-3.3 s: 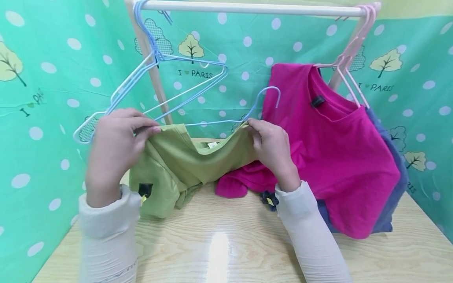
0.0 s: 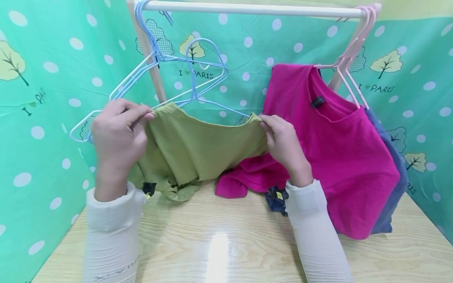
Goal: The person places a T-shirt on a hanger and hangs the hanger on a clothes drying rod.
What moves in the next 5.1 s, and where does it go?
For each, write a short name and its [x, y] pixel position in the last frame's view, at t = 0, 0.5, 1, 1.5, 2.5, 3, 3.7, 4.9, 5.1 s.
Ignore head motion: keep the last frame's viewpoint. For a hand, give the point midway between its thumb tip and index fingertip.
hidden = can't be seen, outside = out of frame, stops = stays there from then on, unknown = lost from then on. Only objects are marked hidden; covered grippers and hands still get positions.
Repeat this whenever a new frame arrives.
olive green T-shirt: [193, 155] [192, 155] [191, 154] [192, 156] [195, 160] [192, 162] [189, 162] [191, 166] [190, 166]
light blue clothes hanger: [195, 97] [194, 99] [191, 101] [204, 104] [227, 115] [226, 116] [232, 114] [228, 118] [229, 118]
left hand: [147, 109] [145, 109] [141, 109] [158, 112] [169, 130] [157, 137] [143, 137] [161, 137] [159, 138]
right hand: [256, 122] [256, 125] [259, 130] [253, 120] [243, 123] stops

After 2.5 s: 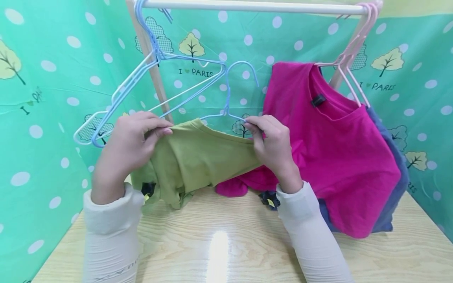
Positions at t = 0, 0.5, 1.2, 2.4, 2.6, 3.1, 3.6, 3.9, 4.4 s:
olive green T-shirt: [195, 159] [192, 161] [189, 161] [190, 165] [190, 165] [193, 168] [195, 168] stops
light blue clothes hanger: [226, 114] [226, 115] [232, 112] [228, 117] [229, 117] [227, 117] [229, 118] [231, 120] [232, 121]
left hand: [168, 129] [156, 136] [142, 136] [160, 136] [158, 137] [173, 138] [173, 139] [175, 139] [178, 140]
right hand: [243, 122] [243, 122] [247, 120] [244, 122] [244, 122] [242, 123] [244, 125] [244, 123] [227, 135]

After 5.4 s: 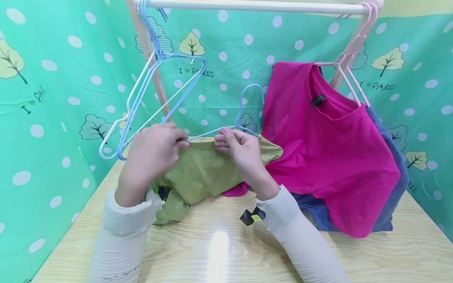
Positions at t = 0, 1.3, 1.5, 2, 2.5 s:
olive green T-shirt: [201, 172] [197, 178] [198, 176] [208, 171] [219, 168]
light blue clothes hanger: [236, 126] [230, 120] [232, 112] [242, 89] [252, 76]
left hand: [184, 144] [172, 148] [171, 148] [167, 136] [165, 131]
right hand: [218, 131] [215, 125] [217, 119] [228, 98] [237, 88]

